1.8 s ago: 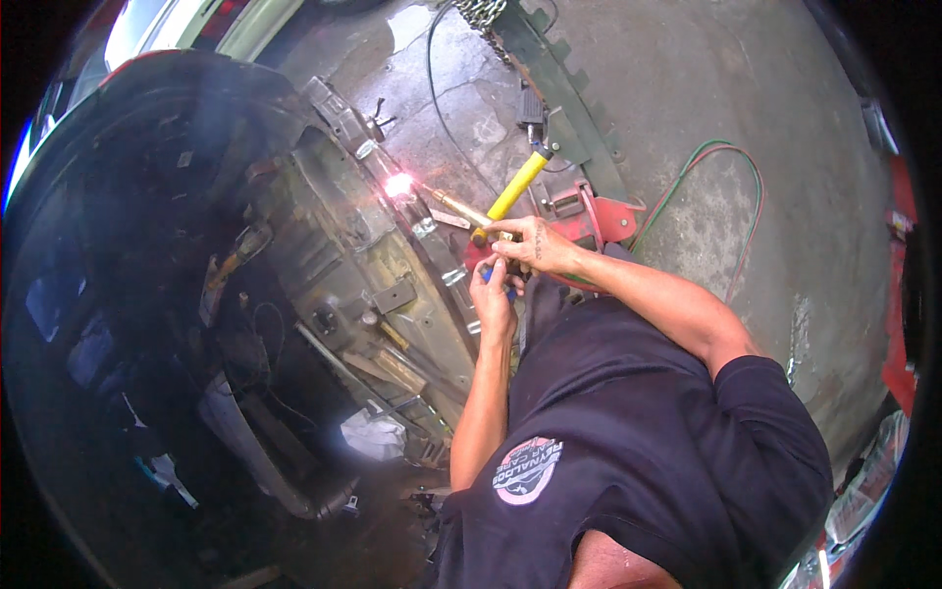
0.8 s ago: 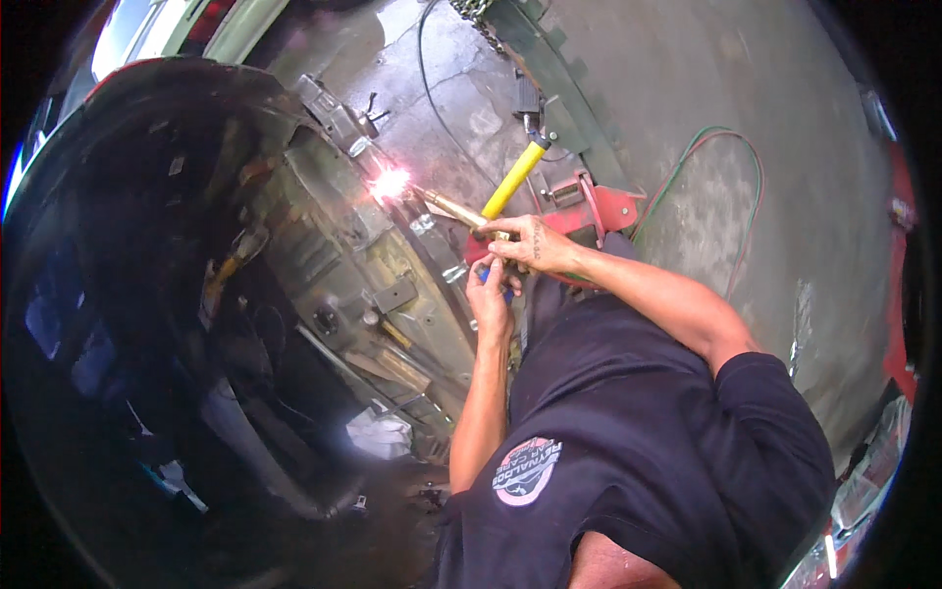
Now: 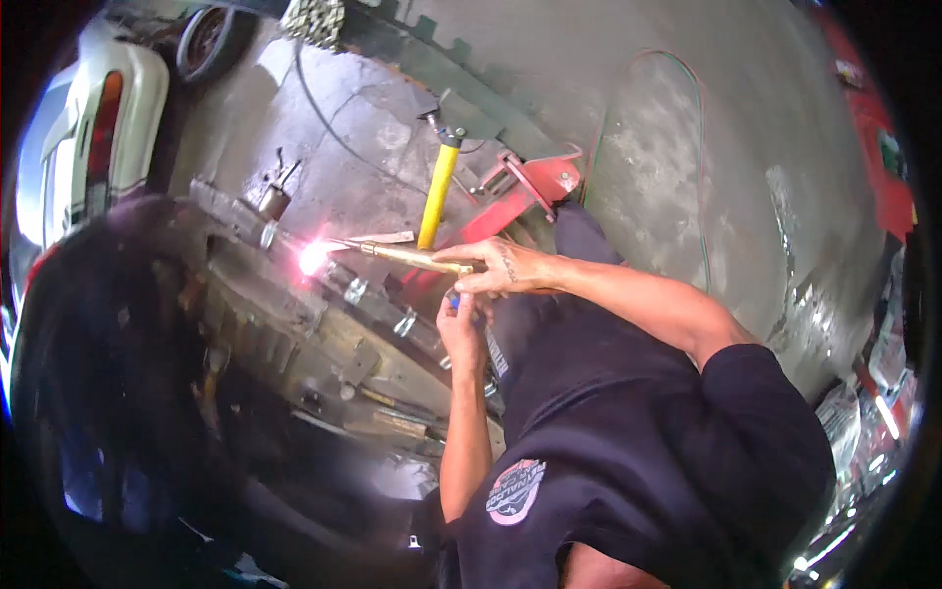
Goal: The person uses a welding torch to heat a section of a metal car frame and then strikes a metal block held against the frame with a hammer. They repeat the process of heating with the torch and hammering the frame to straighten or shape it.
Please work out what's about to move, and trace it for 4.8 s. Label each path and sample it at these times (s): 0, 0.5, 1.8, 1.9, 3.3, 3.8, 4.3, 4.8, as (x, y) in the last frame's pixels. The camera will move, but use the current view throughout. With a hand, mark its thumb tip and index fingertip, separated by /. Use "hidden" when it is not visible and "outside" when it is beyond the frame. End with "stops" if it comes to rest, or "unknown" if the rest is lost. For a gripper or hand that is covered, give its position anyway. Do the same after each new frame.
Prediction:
brass welding torch: (412, 258) (599, 138) stops
blue lighter: (455, 302) (608, 175) hidden hidden hidden hidden (577, 138) (577, 138)
ball-peen hammer with steel handle: (405, 408) (405, 408) (405, 408) (405, 408) (422, 392) (396, 436) (450, 271) (406, 246)
rectangular brass-colored block: (400, 423) (400, 423) (400, 423) (400, 423) (440, 447) (394, 499) (320, 300) (304, 262)
left hand: (470, 289)/(472, 284) (610, 166)/(601, 157) (415, 420)/(402, 428) (417, 417)/(407, 425) (444, 450)/(443, 440) (403, 498)/(391, 498) (330, 330)/(306, 318) (306, 274)/(290, 258)
right hand: (462, 288)/(438, 258) (618, 146)/(610, 142) (431, 415)/(412, 409) (424, 417)/(406, 411) (411, 411)/(394, 402) (370, 447)/(357, 438) (413, 259)/(396, 222) (402, 233)/(393, 232)

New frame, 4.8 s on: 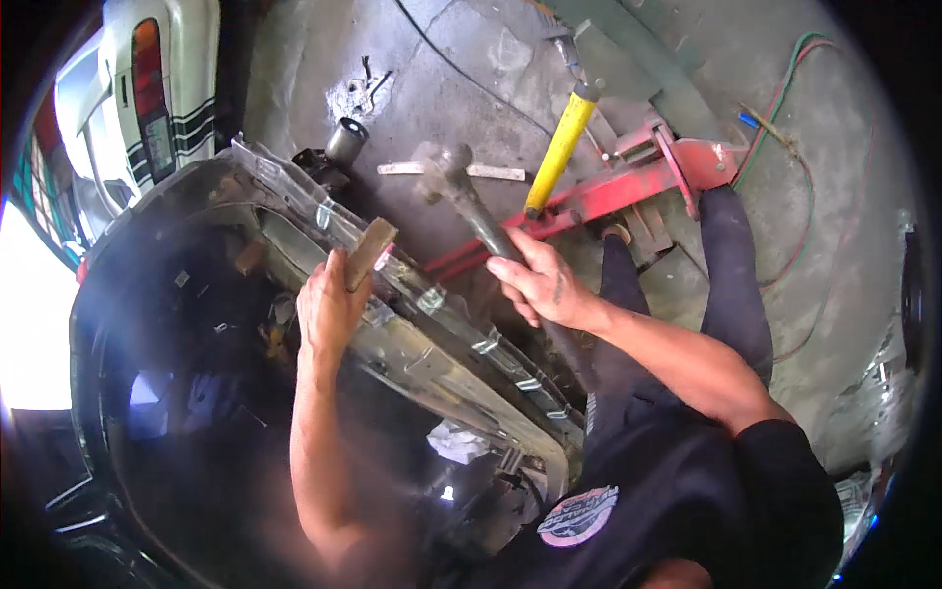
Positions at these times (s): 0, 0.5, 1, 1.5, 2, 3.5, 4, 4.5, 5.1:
ball-peen hammer with steel handle: (503, 250) (502, 218) (473, 246) (496, 235) (551, 227) (587, 187) (690, 94) (622, 154) (539, 247)
rectangular brass-colored block: (365, 255) (358, 249) (352, 251) (360, 251) (359, 193) (371, 197) (377, 204) (390, 204) (412, 231)
left hand: (364, 277)/(345, 254) (356, 275)/(336, 261) (345, 282)/(326, 264) (350, 280)/(332, 263) (384, 221)/(359, 197) (380, 223)/(359, 207) (383, 229)/(362, 214) (397, 233)/(375, 216) (412, 259)/(397, 239)
right hand: (494, 266)/(484, 245) (495, 205)/(489, 217) (460, 242)/(469, 250) (489, 256)/(485, 228) (539, 238)/(542, 238) (579, 192)/(568, 196) (686, 68)/(641, 56) (608, 156)/(598, 171) (534, 260)/(540, 268)

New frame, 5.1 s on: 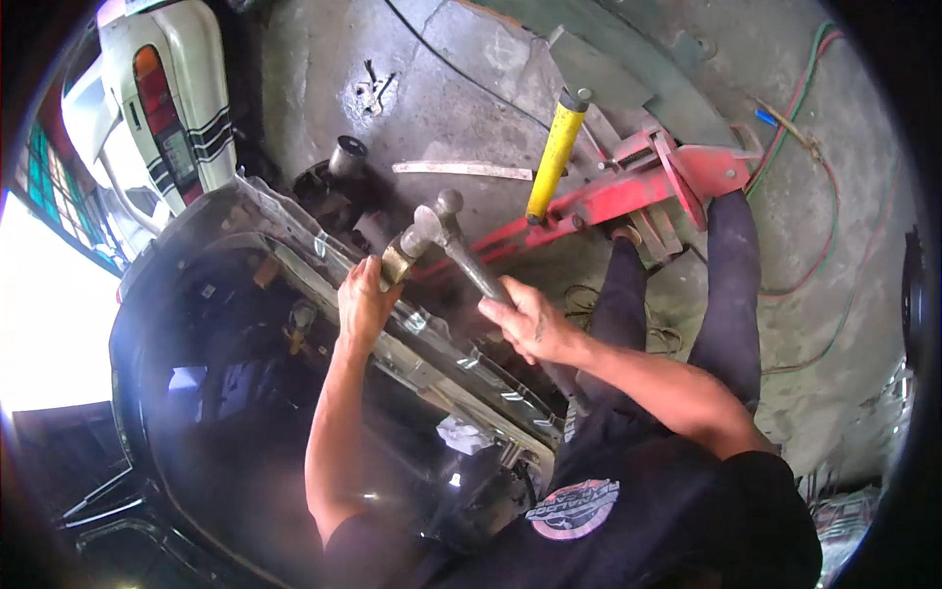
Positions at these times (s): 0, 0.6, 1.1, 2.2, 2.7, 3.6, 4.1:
ball-peen hammer with steel handle: (493, 292) (547, 288) (565, 263) (590, 200) (667, 265) (615, 295) (485, 284)
rectangular brass-colored block: (396, 262) (399, 274) (345, 245) (326, 232) (302, 274) (394, 345) (411, 366)
left hand: (396, 288)/(381, 272) (395, 295)/(379, 281) (360, 267)/(340, 256) (334, 259)/(314, 247) (316, 294)/(300, 289) (410, 359)/(390, 354) (424, 383)/(397, 373)
right hand: (488, 304)/(498, 308) (529, 295)/(537, 301) (554, 269)/(555, 276) (570, 191)/(575, 201) (650, 242)/(654, 256) (595, 282)/(604, 285) (460, 265)/(475, 285)

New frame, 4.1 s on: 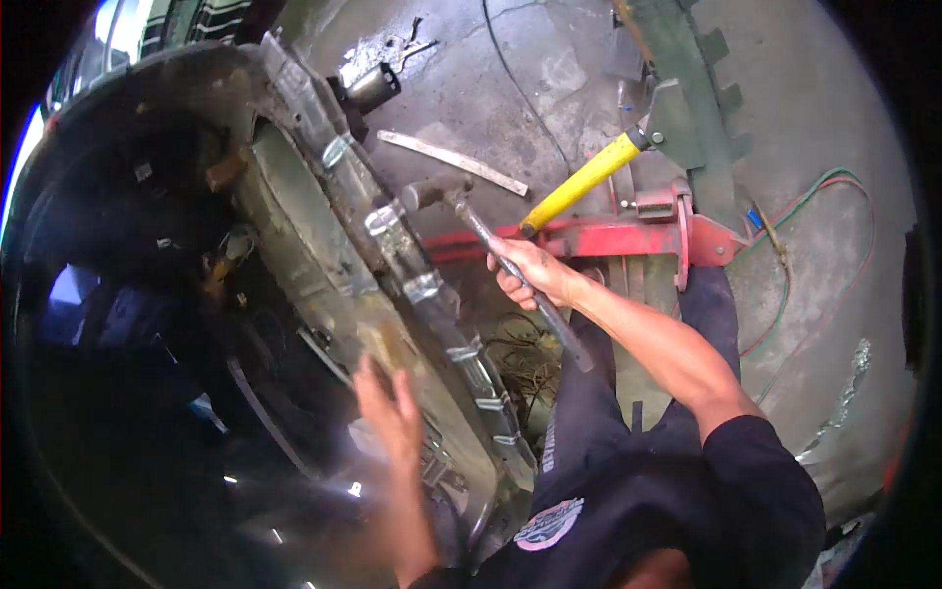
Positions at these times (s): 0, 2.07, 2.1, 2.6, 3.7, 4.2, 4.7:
ball-peen hammer with steel handle: (512, 271) (649, 359) (646, 363) (607, 389) (693, 425) (663, 465) (664, 437)
rectangular brass-colored block: (386, 346) (566, 378) (566, 378) (571, 383) (572, 415) (522, 397) (526, 330)
left hand: (398, 371)/(364, 351) (549, 385)/(570, 375) (550, 386)/(571, 376) (556, 392)/(576, 382) (575, 432)/(577, 412) (540, 429)/(521, 389) (505, 346)/(509, 331)
right hand: (495, 241)/(496, 270) (624, 356)/(633, 356) (619, 361)/(629, 359) (583, 411)/(598, 380) (670, 433)/(684, 426) (642, 472)/(650, 462) (650, 446)/(654, 434)

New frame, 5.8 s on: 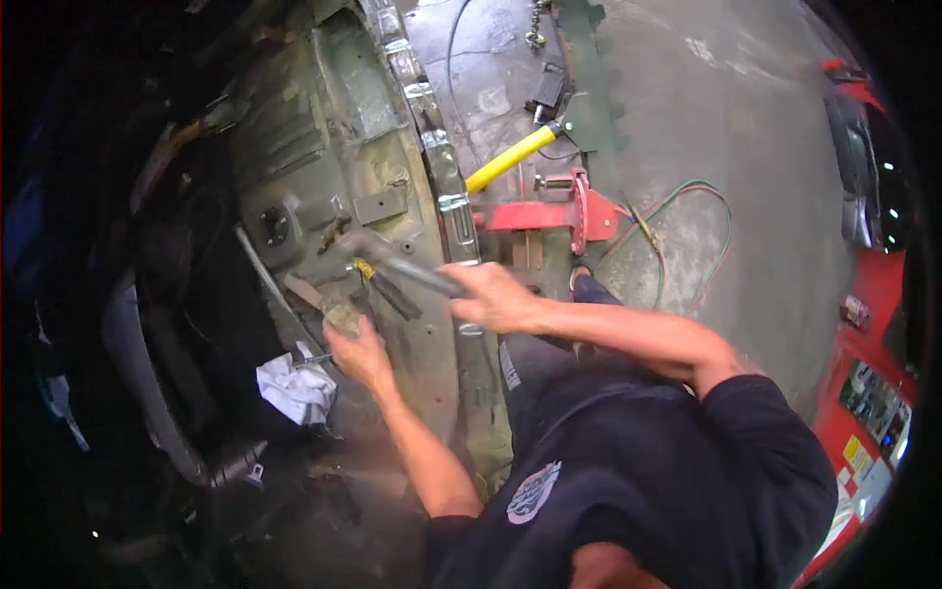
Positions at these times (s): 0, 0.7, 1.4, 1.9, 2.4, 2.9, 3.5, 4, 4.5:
brass welding torch: (643, 225) (643, 225) (643, 225) (643, 225) (627, 251) (681, 359) (814, 358) (728, 279) (724, 249)
blue lighter: (630, 216) (630, 216) (630, 204) (624, 238) (586, 307) (646, 296) (670, 305) (699, 317) (740, 366)
ball-peen hammer with steel handle: (427, 277) (373, 295) stops
rectangular brass-colored block: (343, 318) (365, 314) stops
left hand: (365, 318)/(329, 318) (373, 337)/(355, 329) (535, 327)/(527, 312) (611, 262)/(604, 254) (585, 318)/(584, 318) (625, 294)/(628, 283) (593, 240)/(598, 222) (672, 300)/(668, 293) (714, 319)/(711, 311)
right hand: (455, 308)/(441, 274) (485, 329)/(470, 317) (629, 220)/(628, 212) (620, 249)/(620, 248) (634, 266)/(637, 260) (662, 381)/(673, 372) (784, 398)/(790, 390) (727, 322)/(718, 276) (732, 334)/(738, 270)

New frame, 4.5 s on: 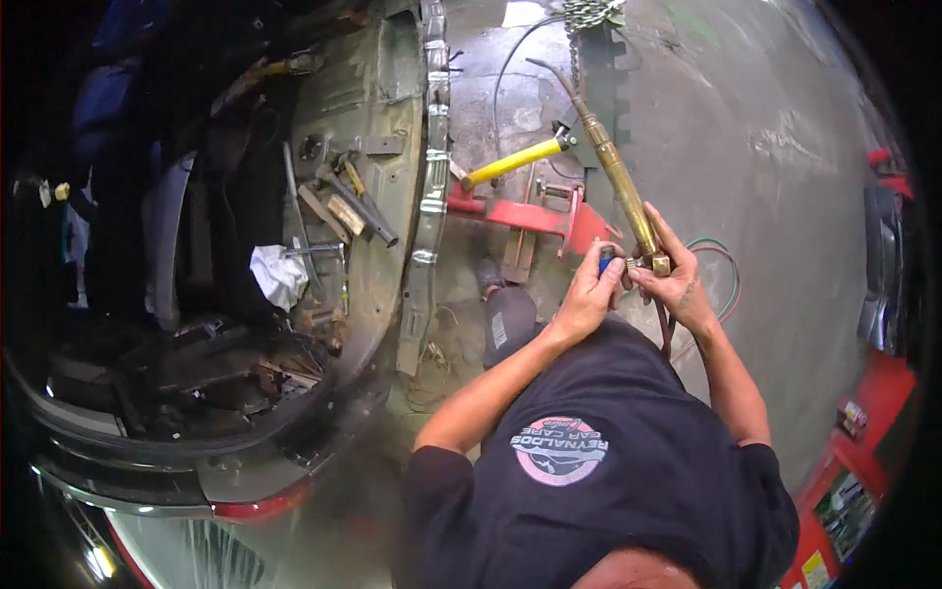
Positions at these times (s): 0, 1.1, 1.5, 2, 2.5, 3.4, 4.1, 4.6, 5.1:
brass welding torch: (617, 177) (586, 233) (582, 257) (605, 239) (645, 196) (565, 200) (494, 189) stops
blue lighter: (606, 262) (468, 213) (449, 211) hidden hidden hidden (493, 248) (497, 248) (498, 237)
left hand: (619, 260)/(620, 257) (466, 193)/(469, 188) (432, 197)/(464, 196) (499, 200)/(510, 205) (561, 266)/(554, 275) (503, 289)/(498, 295) (513, 241)/(526, 246) (511, 240)/(520, 245) (510, 234)/(524, 237)
right hand: (634, 274)/(644, 211) (633, 321)/(626, 256) (636, 341)/(623, 281) (642, 327)/(641, 266) (659, 276)/(670, 225) (582, 249)/(573, 236) (513, 236)/(514, 207) (513, 231)/(506, 201) (513, 230)/(504, 198)

